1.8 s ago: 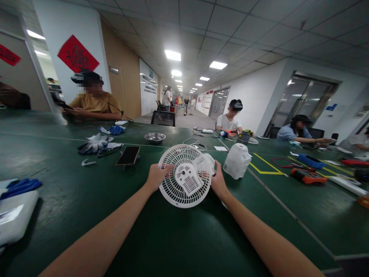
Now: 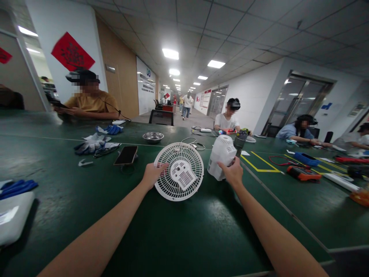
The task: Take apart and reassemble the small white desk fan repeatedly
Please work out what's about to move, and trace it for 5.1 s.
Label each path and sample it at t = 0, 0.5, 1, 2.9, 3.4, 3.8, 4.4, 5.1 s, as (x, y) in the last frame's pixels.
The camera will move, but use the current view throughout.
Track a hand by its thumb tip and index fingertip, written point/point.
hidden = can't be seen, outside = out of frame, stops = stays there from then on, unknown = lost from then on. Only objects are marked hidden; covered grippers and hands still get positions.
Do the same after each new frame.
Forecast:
white round fan grille with motor: (178, 172) (178, 172) (178, 171) (182, 179) (180, 183) stops
small white vented motor cover: (216, 167) (216, 167) (216, 167) (216, 167) (204, 164) (202, 163) (209, 161) (193, 163)
large white plastic fan housing: (222, 157) (237, 157) (238, 155) (235, 162) stops
left hand: (168, 164)/(167, 165) (168, 164)/(167, 165) (169, 164)/(167, 165) (162, 156)/(166, 168) (170, 165)/(169, 169) stops
right hand: (220, 161)/(233, 156) (235, 159)/(250, 155) (238, 157)/(255, 151) (196, 177)/(202, 170) (205, 171)/(207, 161) (204, 173)/(211, 158) (218, 163)/(216, 160) (200, 175)/(204, 155)

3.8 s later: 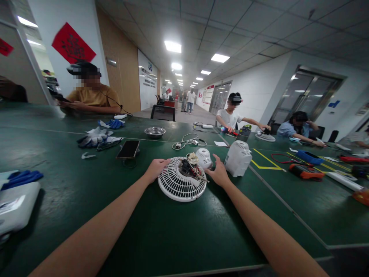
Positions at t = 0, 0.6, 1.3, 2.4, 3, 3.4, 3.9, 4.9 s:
white round fan grille with motor: (182, 178) (183, 179) (181, 180) (183, 188) (183, 188) (183, 188) (183, 188) (185, 179)
small white vented motor cover: (204, 159) (211, 157) (194, 159) (191, 167) (192, 167) (191, 168) (190, 168) (195, 163)
left hand: (171, 160)/(171, 164) (172, 160)/(171, 165) (171, 160)/(171, 165) (186, 181)/(185, 163) (187, 181)/(185, 164) (185, 180)/(185, 152) (187, 185)/(188, 152) (168, 156)/(172, 159)
right hand: (206, 168)/(213, 154) (220, 159)/(218, 156) (201, 170)/(206, 151) (196, 177)/(198, 160) (195, 178)/(198, 160) (197, 180)/(200, 156) (198, 184)/(197, 158) (198, 176)/(204, 155)

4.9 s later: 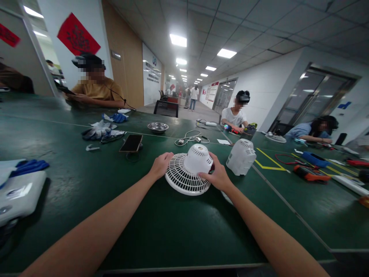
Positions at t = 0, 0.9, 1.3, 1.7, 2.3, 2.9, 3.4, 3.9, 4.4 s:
white round fan grille with motor: (187, 175) (190, 166) (184, 162) stops
small white vented motor cover: (198, 159) (211, 164) (223, 161) stops
large white plastic fan housing: (241, 157) (241, 157) (241, 157) (243, 156) (246, 143) (244, 151) (245, 153) (245, 153) (247, 148)
left hand: (172, 152)/(175, 155) (180, 158)/(177, 158) (175, 157)/(172, 156) stops
right hand: (201, 173)/(208, 152) (211, 160)/(211, 154) (221, 165)/(225, 155) (238, 160)/(253, 154) (236, 152)/(251, 150) (237, 156)/(253, 154) (243, 154)/(259, 151) (242, 154)/(257, 150) (241, 154)/(261, 146)

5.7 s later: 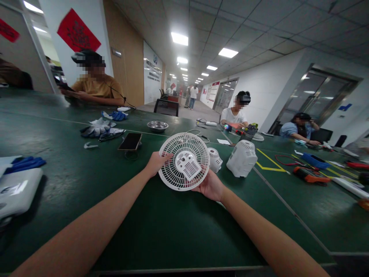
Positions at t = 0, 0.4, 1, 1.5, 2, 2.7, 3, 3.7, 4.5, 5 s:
white round fan grille with motor: (184, 162) (188, 158) (185, 173) stops
small white vented motor cover: (214, 160) (214, 160) (214, 160) (212, 159) (218, 153) stops
left hand: (174, 154)/(172, 155) (164, 145)/(171, 155) (173, 154)/(173, 159) (174, 155)/(171, 162) stops
right hand: (200, 164)/(189, 170) (205, 162)/(202, 162) (201, 175)/(204, 162) (212, 168)/(217, 153) (228, 156)/(221, 156) stops

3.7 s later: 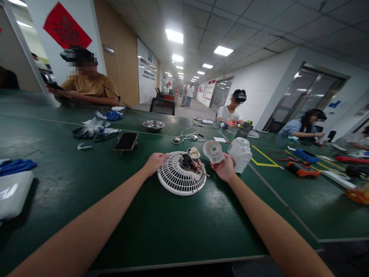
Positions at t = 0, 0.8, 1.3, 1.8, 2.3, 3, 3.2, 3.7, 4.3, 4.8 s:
small white vented motor cover: (213, 152) (213, 151) (212, 152) (212, 152) (212, 152) (212, 152) (212, 152) (212, 152) (212, 152) (217, 167)
right hand: (223, 154)/(217, 154) (223, 154)/(217, 154) (223, 153)/(216, 154) (222, 153)/(216, 154) (222, 153)/(216, 154) (222, 154)/(216, 154) (222, 154)/(216, 154) (222, 153)/(216, 154) (222, 154)/(216, 154) (230, 169)/(220, 168)

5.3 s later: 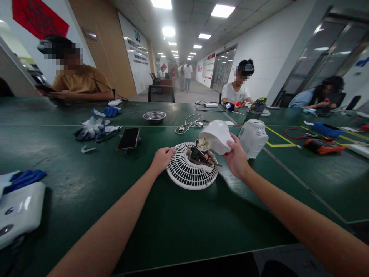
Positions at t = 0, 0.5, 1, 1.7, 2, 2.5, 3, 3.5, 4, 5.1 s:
white round fan grille with motor: (193, 165) (194, 169) (195, 182) (195, 182) (195, 182) (195, 182) (195, 182) (195, 182) (196, 178) (196, 156)
small white vented motor cover: (217, 137) (205, 151) (203, 155) (201, 158) (200, 157) (201, 157) (201, 162) (201, 162) (202, 157) (218, 161)
left hand: (175, 148)/(176, 155) (177, 150)/(178, 156) (195, 168)/(192, 147) (196, 174)/(193, 153) (194, 173)/(191, 154) (201, 180)/(193, 138) (200, 180)/(197, 145) (198, 182)/(198, 145) (199, 171)/(194, 141) (183, 151)/(181, 151)
right hand: (228, 142)/(229, 134) (212, 165)/(215, 142) (209, 170)/(210, 143) (207, 172)/(207, 144) (204, 172)/(207, 145) (209, 174)/(210, 144) (208, 180)/(208, 147) (209, 178)/(207, 147) (205, 168)/(210, 140) (213, 155)/(207, 153)

